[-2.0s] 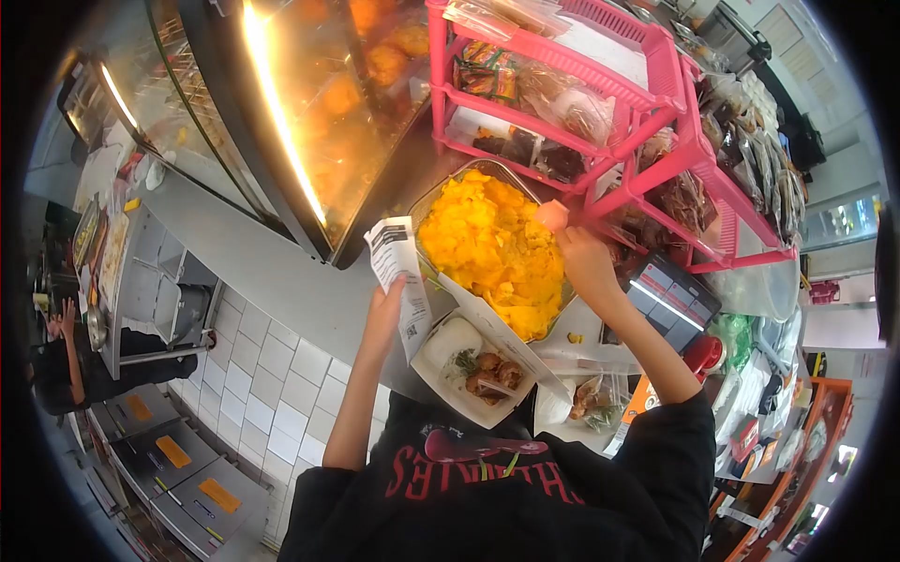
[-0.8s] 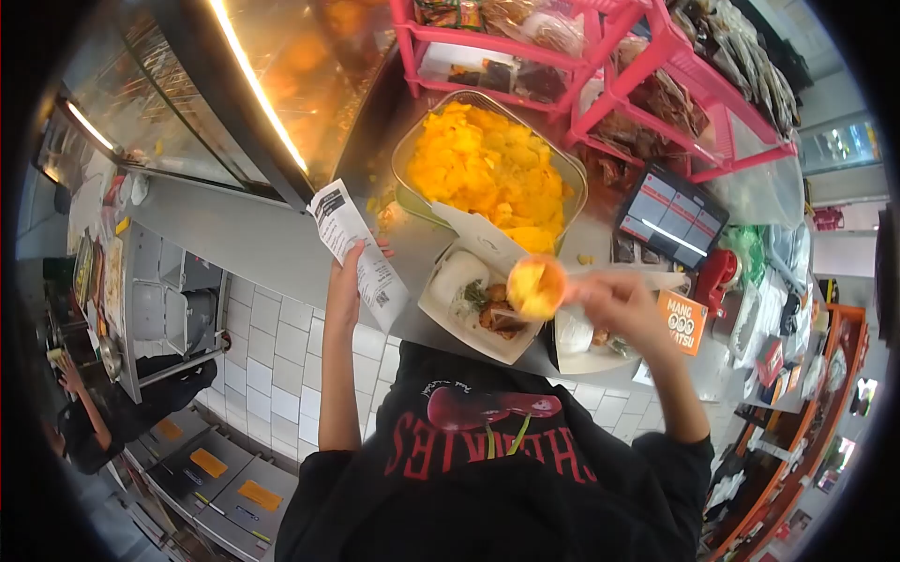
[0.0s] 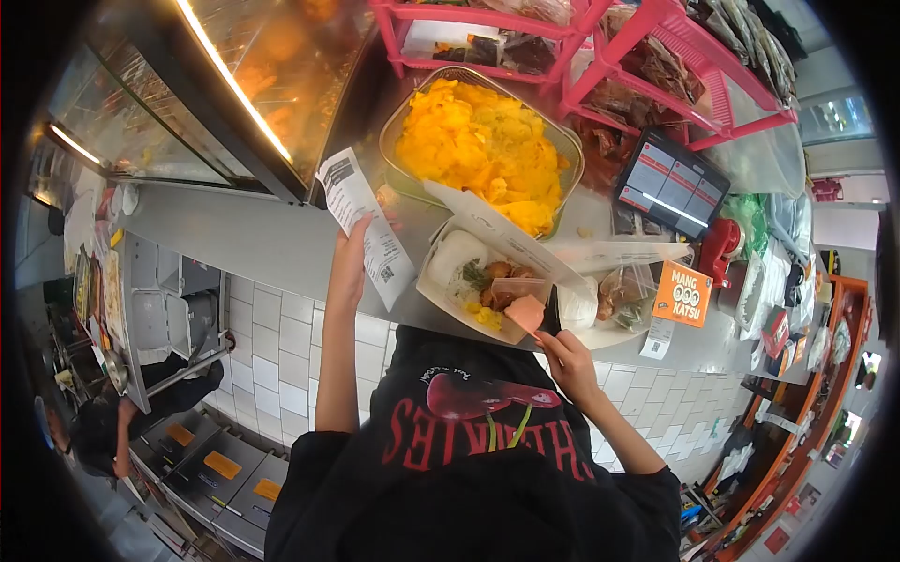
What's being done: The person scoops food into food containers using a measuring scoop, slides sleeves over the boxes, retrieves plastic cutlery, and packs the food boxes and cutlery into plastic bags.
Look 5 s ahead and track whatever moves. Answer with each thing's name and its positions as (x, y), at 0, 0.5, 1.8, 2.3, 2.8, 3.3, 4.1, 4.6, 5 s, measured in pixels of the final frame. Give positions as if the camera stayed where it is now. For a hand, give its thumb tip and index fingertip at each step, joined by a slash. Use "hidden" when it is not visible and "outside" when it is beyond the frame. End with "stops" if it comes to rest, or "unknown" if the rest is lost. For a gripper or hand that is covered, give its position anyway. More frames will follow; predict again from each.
pink measuring scoop: (525, 313) (547, 120) (527, 147) (622, 312) (652, 307) (526, 129) stops
white order receipt: (366, 228) (379, 193) (353, 203) (366, 255) (380, 246) (364, 245) (373, 236) stops
orange Mang Katsu food box: (482, 284) (482, 284) (482, 284) (482, 284) (482, 284) (482, 284) (489, 283) (456, 292) (473, 275)
left hand: (368, 214)/(380, 206) (381, 182)/(395, 177) (355, 192)/(373, 182) (366, 242)/(374, 239) (370, 254)/(341, 220) (376, 296)/(352, 235) (478, 241)/(485, 186) (447, 300)/(435, 241) (445, 238)/(446, 215)
right hand: (543, 347)/(542, 333) (572, 138)/(565, 131) (560, 136)/(550, 147) (636, 347)/(639, 335) (671, 341)/(660, 335) (360, 256)/(363, 254) (543, 282)/(544, 287) (487, 327)/(538, 316) (537, 312)/(541, 306)

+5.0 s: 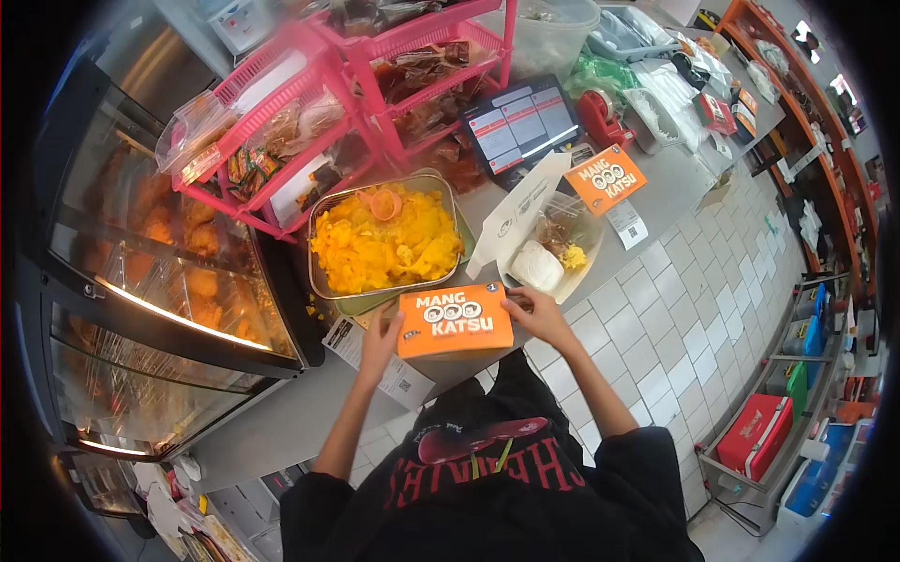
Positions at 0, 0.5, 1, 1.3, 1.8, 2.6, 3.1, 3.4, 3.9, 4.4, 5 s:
orange Mang Katsu food box: (454, 320) (457, 329) (456, 322) (455, 326) (444, 344) (444, 343) (448, 333) (451, 328) (425, 336) stops
left hand: (398, 314)/(390, 300) (414, 331)/(399, 308) (434, 349)/(456, 319) (430, 351)/(456, 319) (448, 371)/(459, 339) (464, 365)/(459, 336) (462, 363)/(458, 332) (461, 362)/(465, 335) (444, 361)/(443, 339) (483, 254)/(487, 272) (506, 219)/(485, 212)
right hand: (505, 301)/(509, 295) (500, 316)/(508, 285) (484, 336)/(463, 311) (483, 341)/(463, 311) (559, 141)/(555, 146) (625, 110)/(623, 120) (607, 174)/(602, 176) (481, 348)/(482, 351) (590, 259)/(593, 263) (592, 252)/(593, 263) (601, 180)/(603, 163)

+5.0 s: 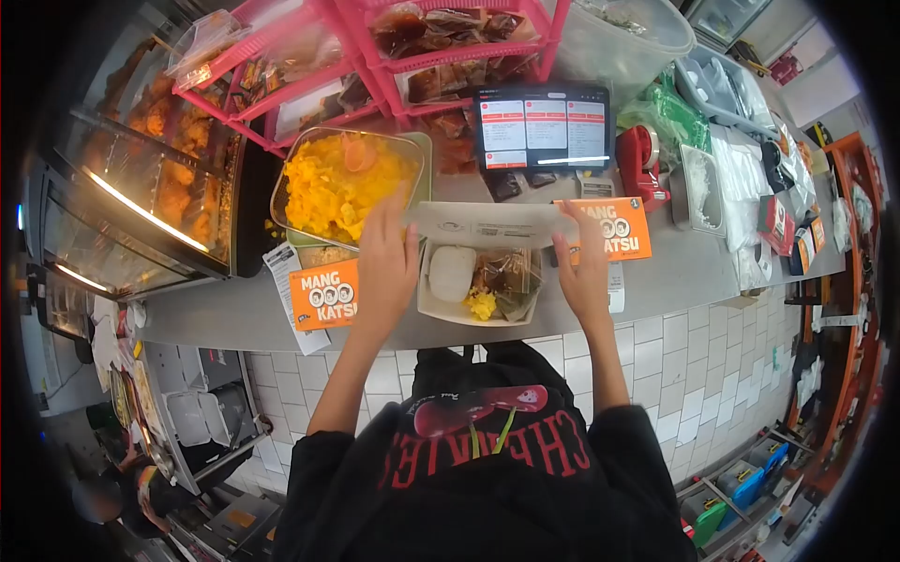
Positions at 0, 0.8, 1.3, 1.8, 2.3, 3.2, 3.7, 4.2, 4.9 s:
orange Mang Katsu food box: (481, 281) (480, 283) (485, 295) (481, 290) (478, 281) (480, 275) (481, 266) (473, 254) (471, 262)
left hand: (423, 229)/(409, 210) (426, 274)/(413, 269) (460, 306)/(453, 266) (463, 328)/(482, 290) (460, 317)/(485, 298) (469, 317)/(494, 296) (483, 313)/(485, 277) (471, 297)/(484, 268) (358, 374)/(359, 359)
right hand: (565, 234)/(581, 215) (538, 270)/(541, 258) (509, 312)/(516, 265) (499, 326)/(487, 281) (537, 123)/(548, 114) (668, 207)/(668, 215) (662, 223)/(656, 229) (510, 287)/(522, 291) (579, 133)/(570, 121)

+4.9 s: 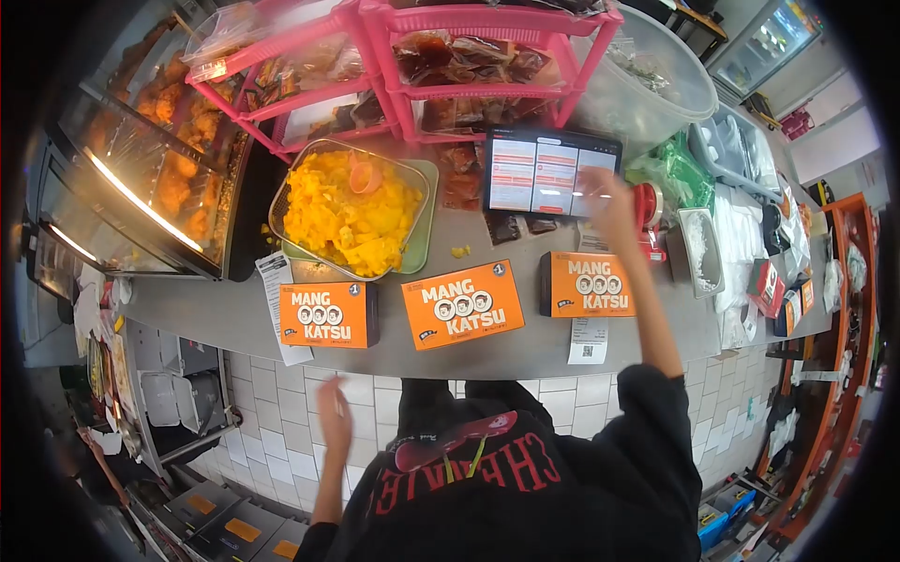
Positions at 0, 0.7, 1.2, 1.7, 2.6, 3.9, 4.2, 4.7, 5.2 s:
white order receipt: (274, 299) (274, 299) (282, 296) (286, 304) hidden hidden hidden hidden (701, 359)
orange Mang Katsu food box: (323, 315) (331, 330) (448, 355) (585, 349) (456, 302) (729, 321) stops
clear plastic bag: hidden hidden hidden hidden hidden (728, 253) (743, 251) (831, 243) (809, 278)
left hand: (339, 395)/(341, 380) (341, 365)/(328, 301) (308, 298)/(285, 284) (290, 317)/(275, 314) (412, 312)/(420, 303) (774, 282)/(773, 274) (750, 252)/(751, 243) (810, 247)/(797, 235) (802, 286)/(793, 264)
right hand: (588, 191)/(581, 177) (436, 349)/(435, 290) (502, 354)/(510, 308) (635, 370)/(637, 336) (491, 301)/(504, 285) (739, 245)/(739, 238) (752, 226)/(748, 227) (860, 225)/(855, 220) (824, 269)/(822, 264)

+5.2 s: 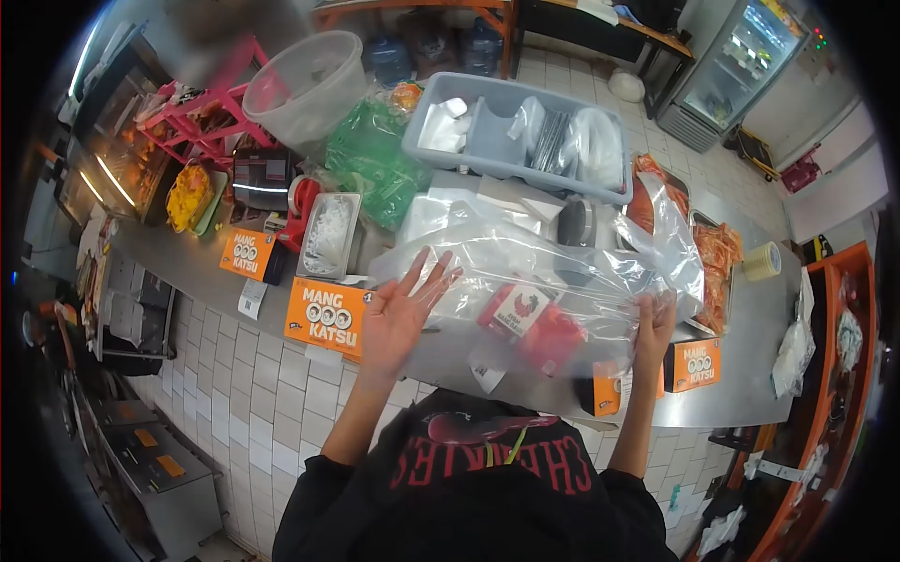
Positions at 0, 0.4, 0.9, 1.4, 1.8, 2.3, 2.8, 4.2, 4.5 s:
orange Mang Katsu food box: (696, 364) (696, 364) (696, 364) (696, 364) (696, 364) (702, 363) (834, 375) (770, 388) (770, 388)
white order receipt: (635, 379) (635, 379) (635, 379) (635, 379) (635, 379) (635, 379) (635, 379) (620, 365) (607, 318)
clear plastic bag: (520, 295) (553, 328) (564, 329) (495, 372) (641, 368) (688, 323) (795, 386) (757, 398) (757, 398)
left hand: (386, 280)/(423, 252) (464, 327)/(460, 325) (515, 344)/(514, 332) (469, 401)/(489, 373) (556, 347)/(580, 328) (688, 369)/(697, 348) (789, 378)/(787, 362) (635, 357)/(629, 333) (616, 314)/(621, 296)
right hand: (645, 299)/(646, 289) (641, 315)/(652, 302) (519, 353)/(532, 350) (552, 421)/(561, 424) (695, 398)/(710, 406) (693, 386)/(692, 352) (810, 408)/(848, 366) (762, 361)/(759, 356) (636, 401)/(623, 372)

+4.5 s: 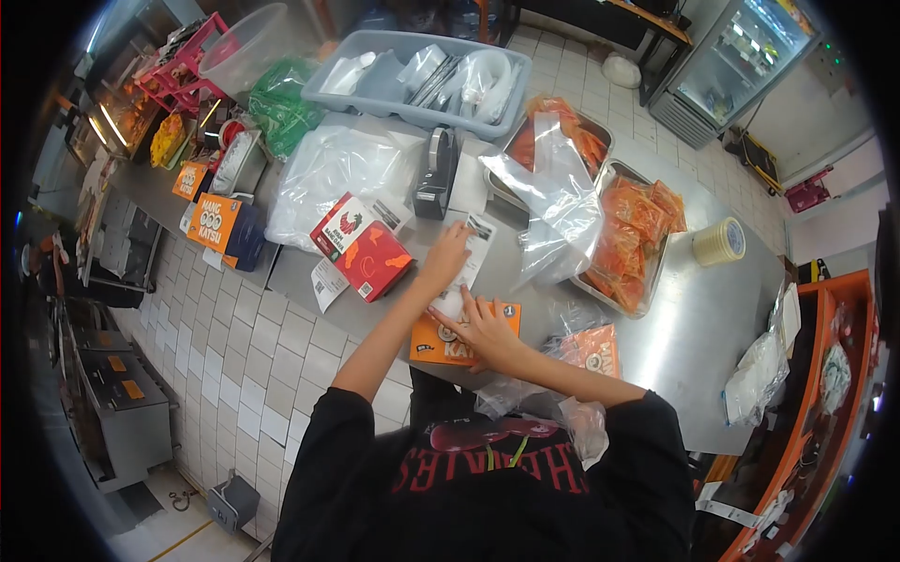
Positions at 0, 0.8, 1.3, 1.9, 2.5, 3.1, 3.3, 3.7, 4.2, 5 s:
orange Mang Katsu food box: (465, 333) (707, 272) (742, 309) (568, 378) (547, 354) hidden hidden hidden (518, 339) (518, 339)
clear plastic bag: (570, 377) (570, 377) (613, 410) (565, 369) (559, 358) hidden hidden hidden (460, 323) (499, 333)
left hand: (468, 254)/(474, 233) (520, 296)/(520, 298) (623, 391)/(631, 370) (547, 311)/(569, 302) (497, 329)/(522, 297) (392, 323)/(408, 322) (384, 315)/(399, 314) (370, 295)/(382, 307) (355, 310)/(366, 310) (430, 453)/(429, 447)
right hand: (476, 362)/(438, 311) (692, 349)/(779, 244) (730, 382)/(805, 294) (563, 439)/(588, 378) (653, 474)/(670, 460) (330, 84)/(342, 82) (326, 84)/(336, 83) (344, 71)/(346, 70) (378, 220)/(378, 213) (524, 543)/(530, 531)

